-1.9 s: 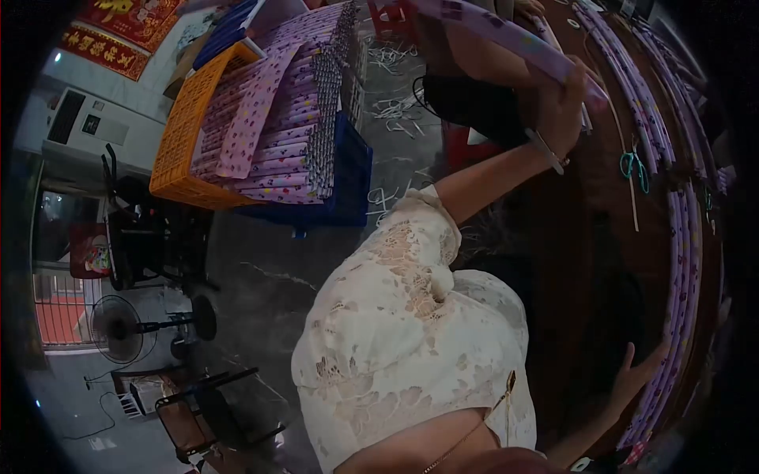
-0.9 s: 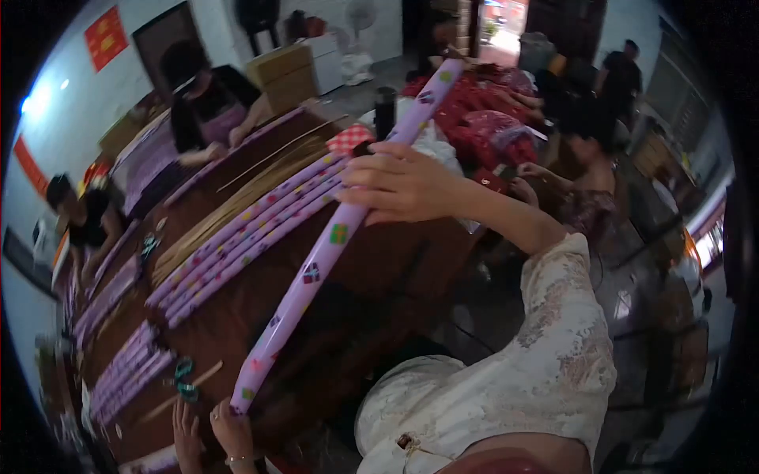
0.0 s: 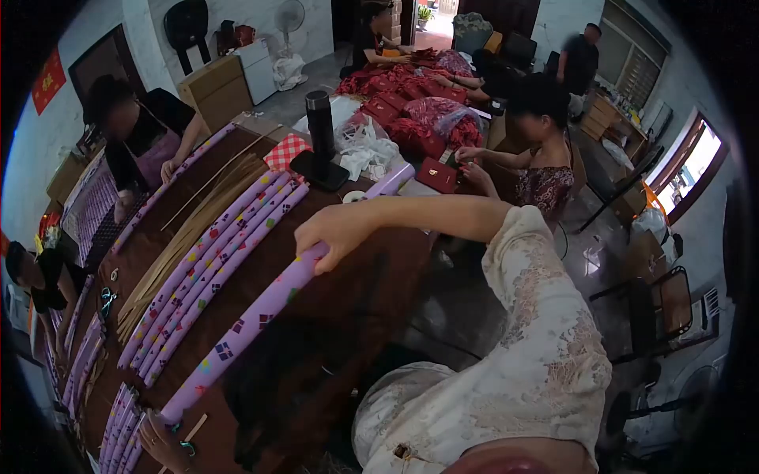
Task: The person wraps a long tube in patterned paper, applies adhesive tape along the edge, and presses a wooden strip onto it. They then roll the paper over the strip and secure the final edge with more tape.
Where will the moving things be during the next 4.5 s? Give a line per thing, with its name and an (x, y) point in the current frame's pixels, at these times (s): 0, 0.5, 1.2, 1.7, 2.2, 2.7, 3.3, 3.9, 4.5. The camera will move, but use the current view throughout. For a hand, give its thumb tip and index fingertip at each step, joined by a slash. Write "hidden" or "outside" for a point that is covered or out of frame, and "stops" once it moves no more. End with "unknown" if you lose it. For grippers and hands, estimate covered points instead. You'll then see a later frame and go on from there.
purple gift-patterned paper roll: (287, 284) (276, 272) (241, 275) (221, 352) (128, 376) (187, 305) (247, 261) (256, 276) (258, 292)
left hand: (172, 413)/(149, 401) (180, 385)/(167, 367) (230, 357)/(233, 338) (230, 410)/(229, 377) (68, 354)/(62, 341) (145, 343)/(132, 342) (208, 314)/(219, 298) (221, 335)/(209, 320) (229, 342)/(219, 330)
right hand: (324, 274)/(307, 259) (297, 266)/(282, 254) (246, 267)/(234, 270) (233, 317)/(235, 318) (198, 456)/(169, 446) (226, 313)/(215, 285) (275, 261)/(266, 248) (275, 270)/(267, 263) (279, 288)/(268, 276)

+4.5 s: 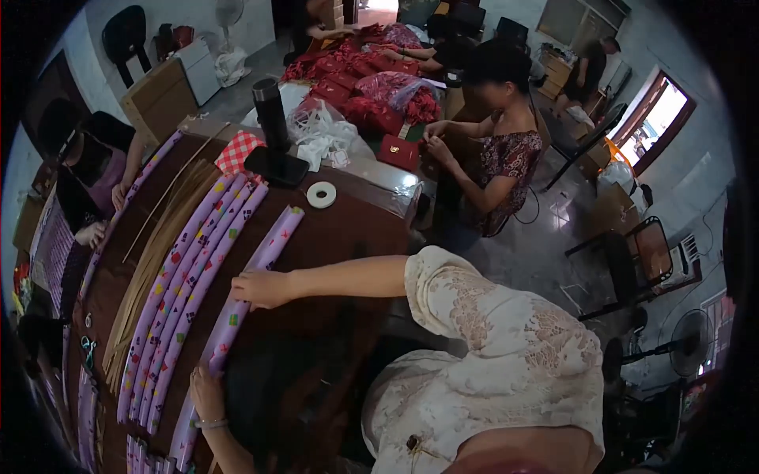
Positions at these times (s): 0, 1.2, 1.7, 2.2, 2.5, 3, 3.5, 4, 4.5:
purple gift-patterned paper roll: (231, 318) (236, 320) (246, 303) (230, 336) (245, 318) (258, 325) (260, 318) (251, 331) (244, 334)
white tape roll: (321, 194) (321, 194) (314, 195) (323, 181) (293, 203) (204, 315) (194, 321) (194, 340) (201, 348)
left hand: (215, 375)/(202, 364) (213, 398)/(203, 386) (212, 398)/(201, 386) (214, 396)/(203, 385) (221, 392)/(209, 379) (228, 382)/(213, 363) (227, 383)/(213, 366) (227, 381)/(212, 365) (222, 382)/(206, 370)
right hand: (252, 310)/(237, 301) (267, 295)/(248, 284) (315, 213)/(316, 192) (323, 188)/(328, 181) (314, 188)/(296, 198) (222, 308)/(220, 319) (193, 316)/(208, 333) (192, 333)/(201, 348) (200, 341)/(209, 353)

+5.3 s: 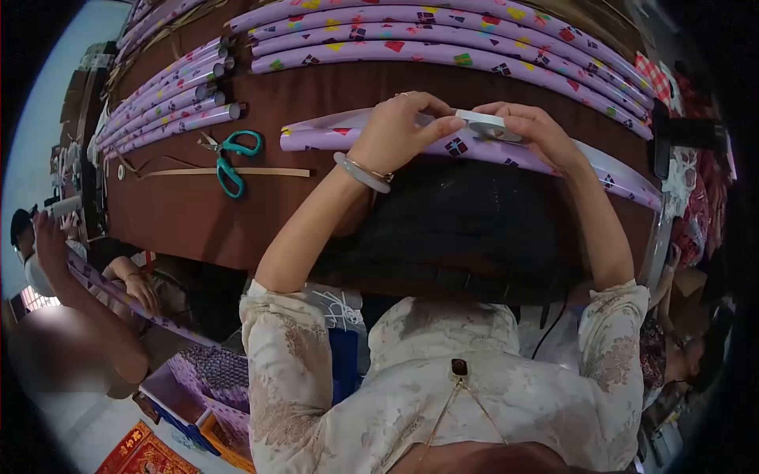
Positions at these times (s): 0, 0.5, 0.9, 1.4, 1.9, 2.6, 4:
white tape roll: (487, 124) (489, 127) (492, 126) (497, 126) (497, 126) (497, 126) (539, 126)
left hand: (458, 128)/(442, 113) (376, 107)/(370, 106) (284, 121)/(281, 121) (289, 116)/(286, 116) (292, 112)/(287, 115) stops
right hand: (506, 120)/(478, 117) (511, 123)/(488, 136) (516, 124)/(493, 135) (516, 117)/(486, 115) (515, 121)/(483, 114) (516, 122)/(488, 119) (526, 125)/(548, 124)

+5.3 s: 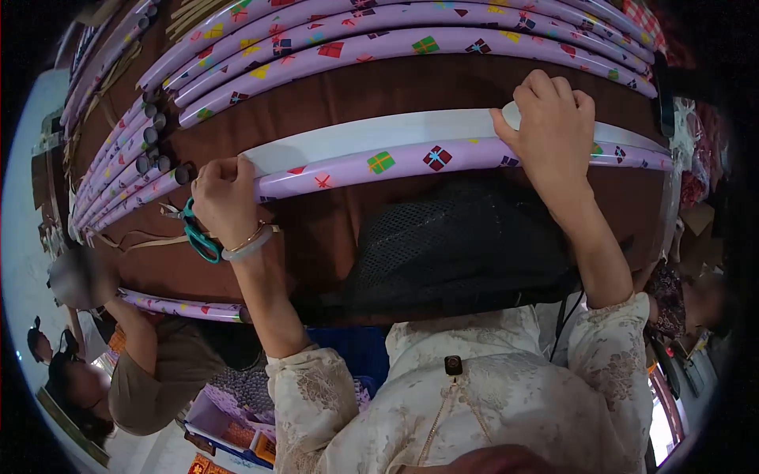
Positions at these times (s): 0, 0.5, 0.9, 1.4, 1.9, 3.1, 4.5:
purple gift-patterned paper roll: (439, 152) (435, 147) (435, 148) (434, 135) (434, 136) (458, 139) (481, 152)
white tape roll: (514, 116) (509, 114) (507, 111) (506, 112) (507, 111) (502, 112) (650, 152)
left hand: (239, 158)/(234, 168) (238, 159)/(224, 165) (209, 166)/(198, 156) (389, 116)/(386, 101) (253, 145)/(240, 133) (430, 117)/(418, 104) (435, 123)/(440, 95)
right hand: (503, 113)/(523, 100) (501, 109)/(520, 98) (501, 108)/(519, 97) (499, 107)/(519, 99) (501, 106)/(521, 98) (498, 106)/(514, 96) (644, 148)/(639, 154)

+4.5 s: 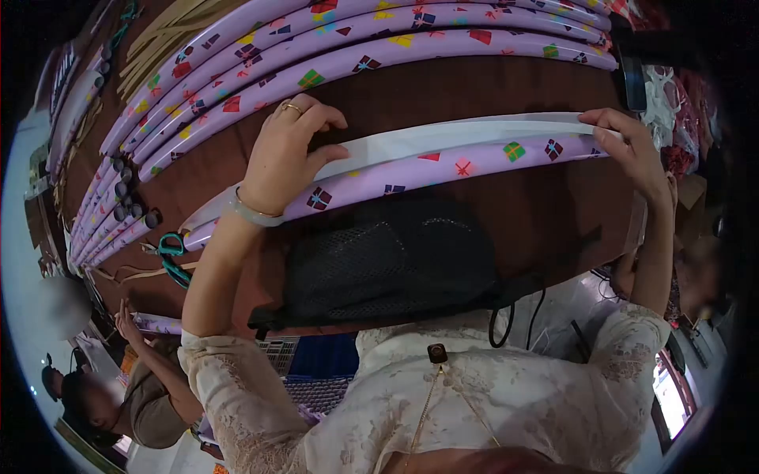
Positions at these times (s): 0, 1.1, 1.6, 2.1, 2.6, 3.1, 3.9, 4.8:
purple gift-patterned paper roll: (385, 172) (414, 166) (416, 160) (417, 157) (416, 160) (441, 156) (489, 149) (510, 153)
white tape roll: (607, 134) (592, 131) (589, 127) (583, 123) (573, 116) (569, 110) hidden (642, 134)
left hand: (338, 150)/(335, 123) (337, 165)/(434, 135) (337, 166)/(430, 133) (338, 169)/(432, 132) (357, 154)/(433, 128) (439, 131)/(481, 124) (515, 125)/(539, 126) (508, 132)/(538, 125)
right hand: (597, 130)/(595, 138) (582, 129)/(600, 128) (579, 125)/(595, 121) (579, 123)/(591, 114) (575, 122)/(583, 108) (572, 121)/(580, 109) (564, 123)/(576, 109) (636, 131)/(631, 134)

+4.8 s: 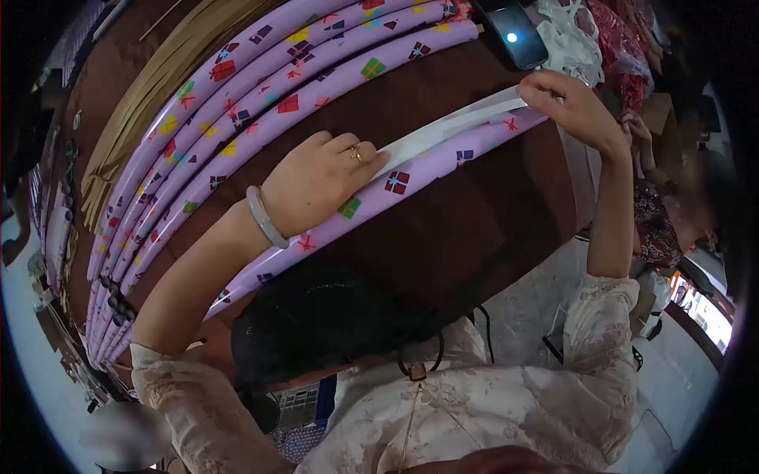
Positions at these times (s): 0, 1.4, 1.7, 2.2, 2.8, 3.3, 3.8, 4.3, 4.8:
purple gift-patterned paper roll: (362, 201) (346, 213) (348, 209) (345, 207) (397, 187) (374, 215) (377, 198) (381, 194) (389, 193)
white tape roll: (540, 92) (533, 107) (534, 106) (531, 105) (514, 92) (522, 103) (536, 106) (547, 115) (575, 107)
left hand: (354, 181)/(386, 157) (372, 174)/(394, 166) (389, 159)/(418, 148) (394, 155)/(423, 142) (383, 156)/(433, 142) (431, 151)/(448, 145) (430, 139)/(471, 132) (428, 139)/(479, 130) (436, 137)/(489, 128)
right hand: (527, 94)/(528, 99) (516, 104)/(536, 92) (518, 105)/(538, 94) (513, 101)/(539, 95) (505, 107)/(524, 94) (510, 110)/(529, 100) (529, 114)/(541, 104) (547, 122)/(554, 118) (560, 113)/(573, 112)

